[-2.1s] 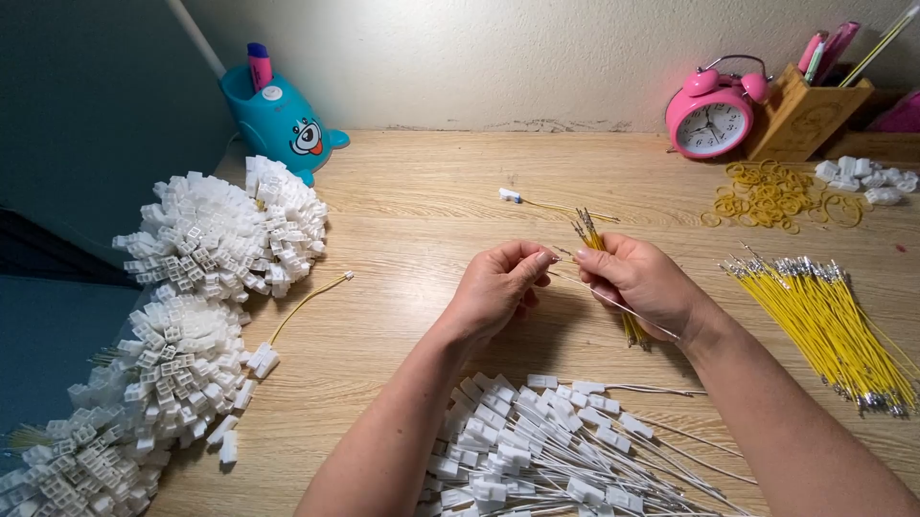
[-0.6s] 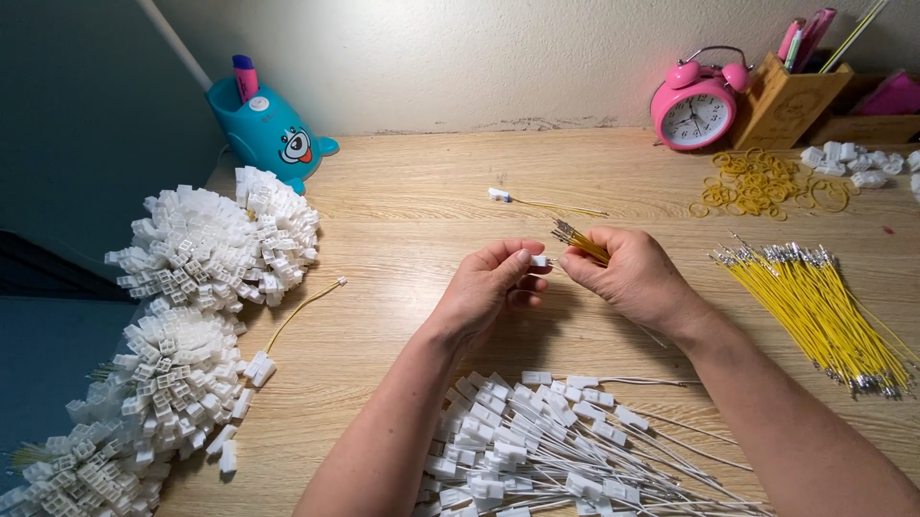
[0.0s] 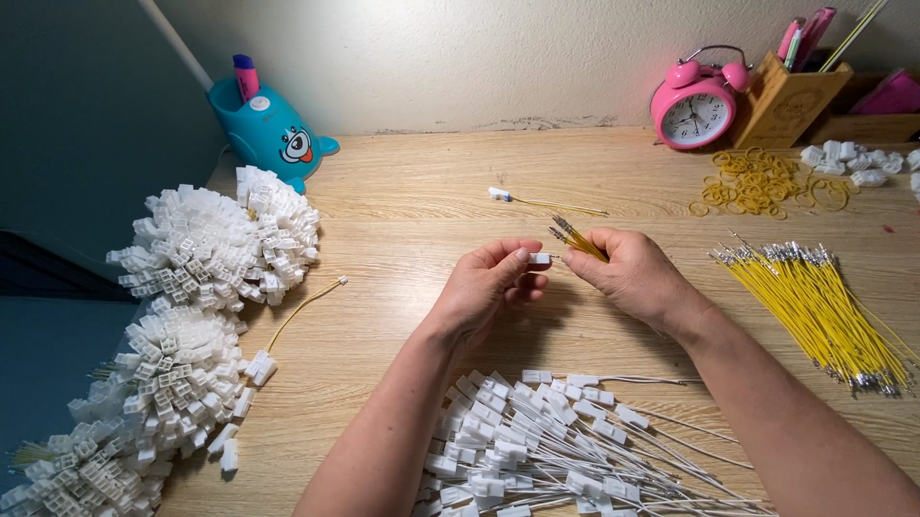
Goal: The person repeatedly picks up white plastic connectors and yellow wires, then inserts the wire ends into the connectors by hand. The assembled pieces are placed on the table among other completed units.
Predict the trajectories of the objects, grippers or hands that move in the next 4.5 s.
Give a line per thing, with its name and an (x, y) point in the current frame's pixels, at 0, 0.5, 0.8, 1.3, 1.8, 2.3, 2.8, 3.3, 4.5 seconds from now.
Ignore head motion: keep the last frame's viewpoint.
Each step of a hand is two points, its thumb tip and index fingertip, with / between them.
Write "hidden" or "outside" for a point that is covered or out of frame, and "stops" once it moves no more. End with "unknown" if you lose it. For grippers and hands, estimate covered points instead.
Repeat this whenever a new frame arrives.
bundle of yellow wires: (584, 244) (581, 248) (578, 247) (689, 162) (640, 189) (596, 235) (584, 250) (578, 256) (584, 246)
white connector with wire: (539, 258) (548, 264) (546, 263) (514, 255) (520, 269) (520, 269) (520, 269) hidden hidden
white connector with wire: (536, 376) (536, 376) (536, 376) (536, 376) (536, 376) (538, 338) (540, 301) (542, 265) (531, 259)
left hand: (525, 250)/(537, 246) (534, 256)/(543, 249) (536, 256)/(543, 250) (514, 251)/(518, 248) (571, 384)/(571, 347) (542, 392)/(539, 355) (537, 343)/(543, 326) (548, 265)/(546, 264) (524, 251)/(531, 243)
right hand: (566, 258)/(573, 266) (565, 266)/(574, 277) (565, 263)/(569, 273) (668, 170)/(656, 176) (620, 198)/(620, 211) (572, 237)/(574, 246) (566, 263)/(565, 268) (562, 270)/(564, 276) (574, 257)/(568, 262)

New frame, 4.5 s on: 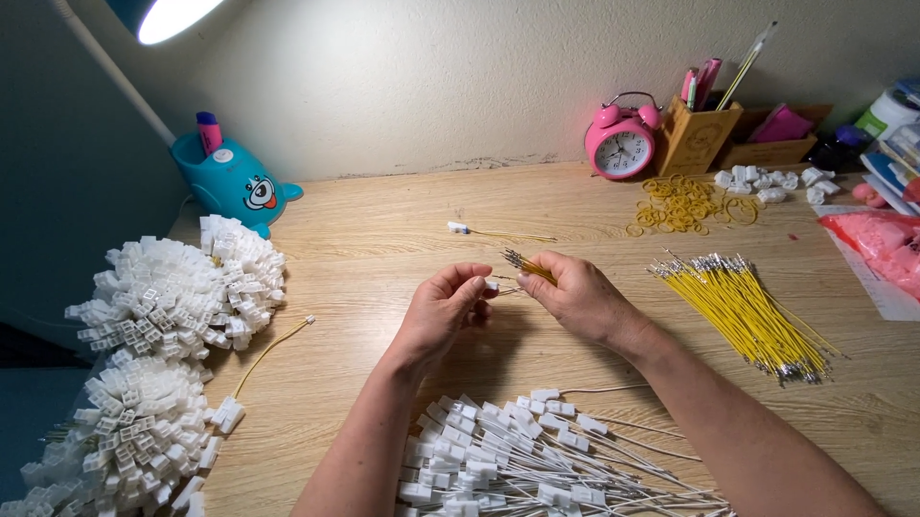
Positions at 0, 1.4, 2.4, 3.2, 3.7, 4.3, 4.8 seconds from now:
bundle of yellow wires: (536, 270) (537, 271) (537, 276) (529, 278) (526, 272) (572, 213) (545, 252)
white connector with wire: (490, 286) (485, 284) (490, 288) (498, 291) (497, 288) (482, 316) (482, 316)
white connector with wire: (545, 393) (545, 393) (545, 393) (545, 393) (545, 393) (545, 393) (512, 350)
left hand: (483, 279)/(490, 271) (476, 272)/(484, 268) (478, 268)/(490, 282) (490, 274)/(496, 281) (491, 270)/(494, 277) (561, 376)/(547, 347) (570, 423)/(558, 397)
right hand: (528, 280)/(524, 286) (518, 279)/(521, 276) (525, 290)/(524, 296) (519, 293)/(519, 302) (513, 287)/(517, 299) (556, 219)/(554, 238) (525, 255)/(532, 273)

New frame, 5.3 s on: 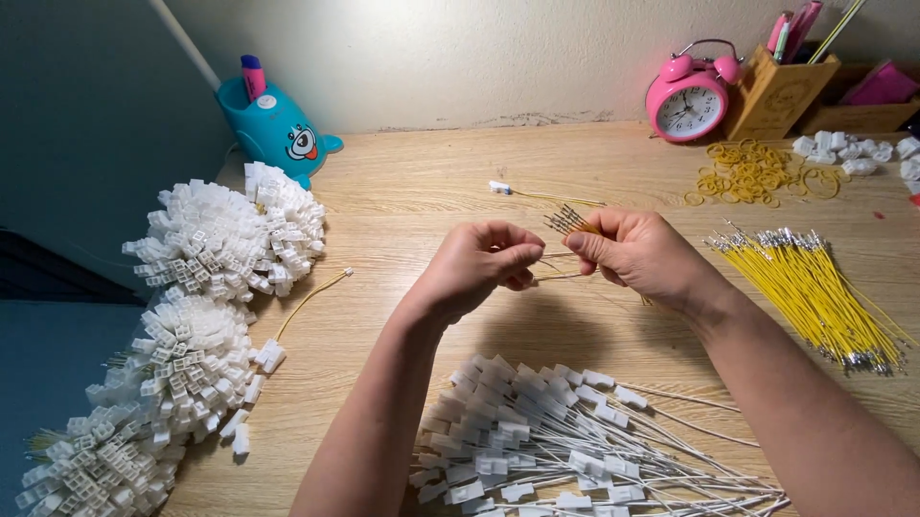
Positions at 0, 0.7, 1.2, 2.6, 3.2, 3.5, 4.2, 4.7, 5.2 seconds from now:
white connector with wire: (523, 273) (536, 248) (532, 244) (536, 247) (536, 243) (537, 244) (541, 245) (540, 246) (555, 251)
left hand: (544, 252)/(542, 249) (544, 241)/(542, 244) (525, 234)/(533, 230) (533, 229)/(535, 234) (526, 224)/(534, 230) (526, 225)/(535, 230) (532, 228)/(538, 234) (535, 228)/(536, 234) (555, 233)/(554, 240)

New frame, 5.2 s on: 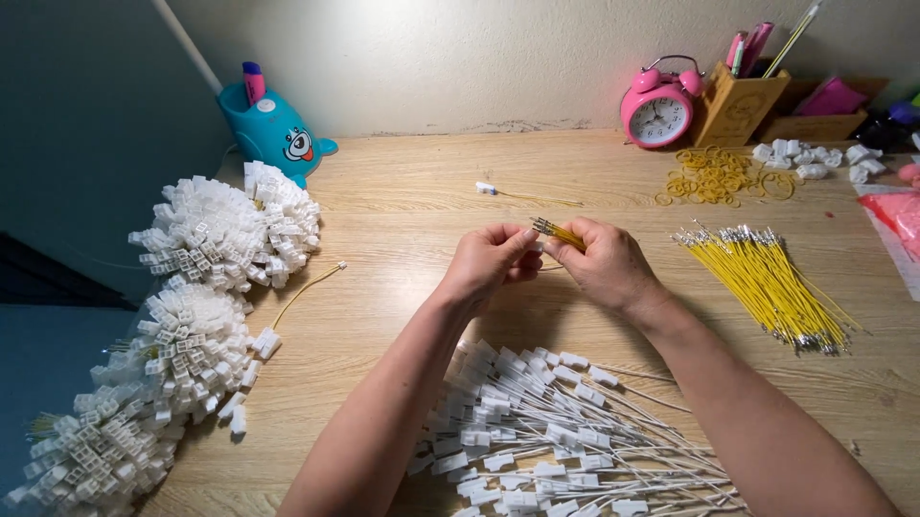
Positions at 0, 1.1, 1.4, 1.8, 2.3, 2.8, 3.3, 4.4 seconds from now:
bundle of yellow wires: (563, 236) (600, 234) (603, 237) (610, 238) (602, 246) (600, 243) (592, 235) (614, 230)
white connector with wire: (538, 246) (520, 230) stops
white connector with wire: (574, 360) hidden hidden (531, 247) (559, 261) (559, 257) (557, 260) (549, 248)
left hand: (537, 229)/(537, 236) (582, 366)/(580, 359) (574, 363)/(581, 352) (542, 243)/(538, 233) (558, 253)/(552, 248) (555, 246)/(552, 247) (556, 248)/(550, 248) (544, 241)/(543, 239)
right hand: (551, 244)/(556, 249) (581, 239)/(585, 253) (583, 243)/(586, 252) (582, 248)/(584, 250) (576, 257)/(575, 259) (574, 253)/(575, 256) (574, 242)/(577, 256) (587, 240)/(591, 241)

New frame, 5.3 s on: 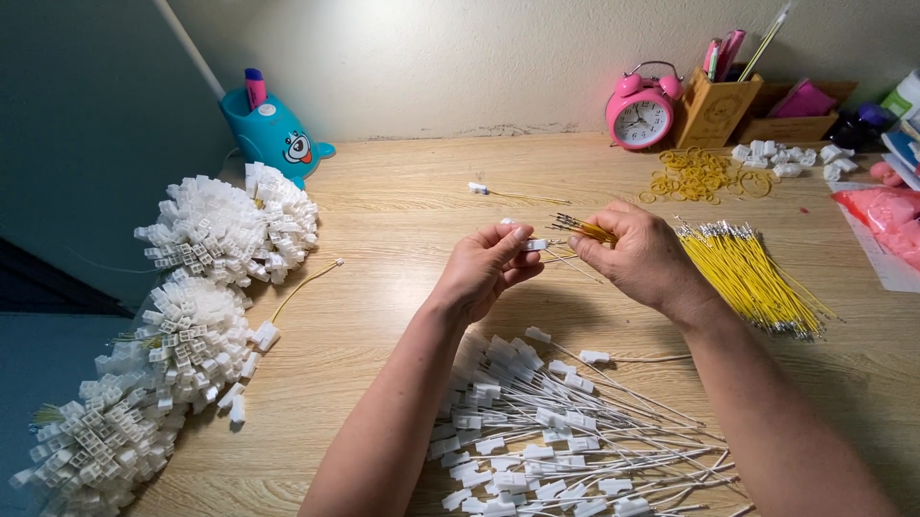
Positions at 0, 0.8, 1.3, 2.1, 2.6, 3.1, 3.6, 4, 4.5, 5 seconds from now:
bundle of yellow wires: (592, 231) (574, 240) (641, 184) (621, 215) (608, 212) (592, 226) (578, 237) (583, 240) (586, 232) (588, 232)
white connector with wire: (536, 244) (540, 250) (517, 246) (509, 251) stops
white connector with wire: (538, 333) (538, 333) (538, 333) (531, 291) (527, 266) (529, 241) (538, 247) (538, 243) stops
left hand: (527, 228)/(529, 230) (530, 234)/(531, 234) (521, 234)/(516, 227) (555, 337)/(547, 321) (535, 273)/(535, 261) (540, 234)/(540, 228) (538, 241)/(542, 233) (538, 239)/(539, 236) (533, 238)/(536, 236) (521, 237)/(527, 221)
right hand: (574, 240)/(581, 244) (558, 250)/(563, 252) (621, 177)/(604, 187) (614, 187)/(599, 203) (598, 210)/(584, 221) (570, 230)/(574, 243) (562, 244)/(561, 253) (560, 246)/(561, 252) (562, 242)/(564, 241) (567, 242)/(568, 239)

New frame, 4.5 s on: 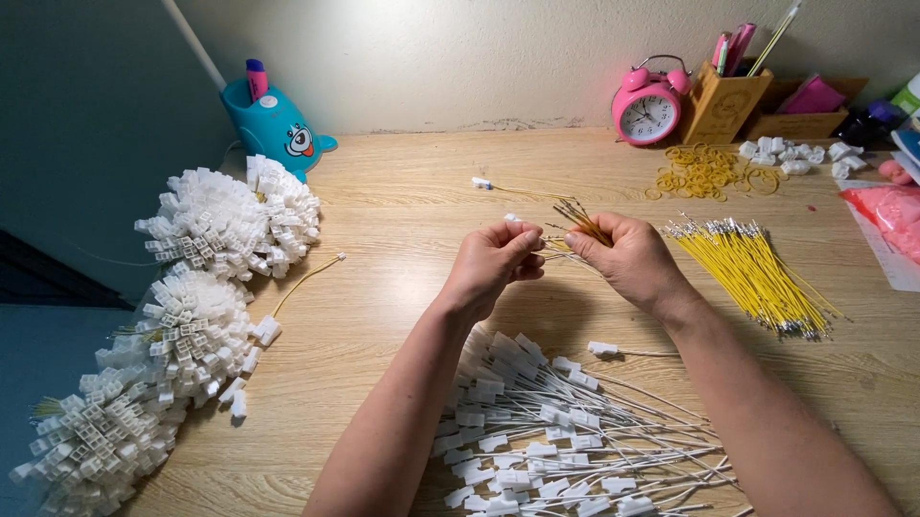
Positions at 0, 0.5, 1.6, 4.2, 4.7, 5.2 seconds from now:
bundle of yellow wires: (591, 228) (593, 228) (586, 233) (587, 239) stops
white connector with wire: (535, 243) (536, 238) (545, 244) (548, 248) (543, 254) (538, 272)

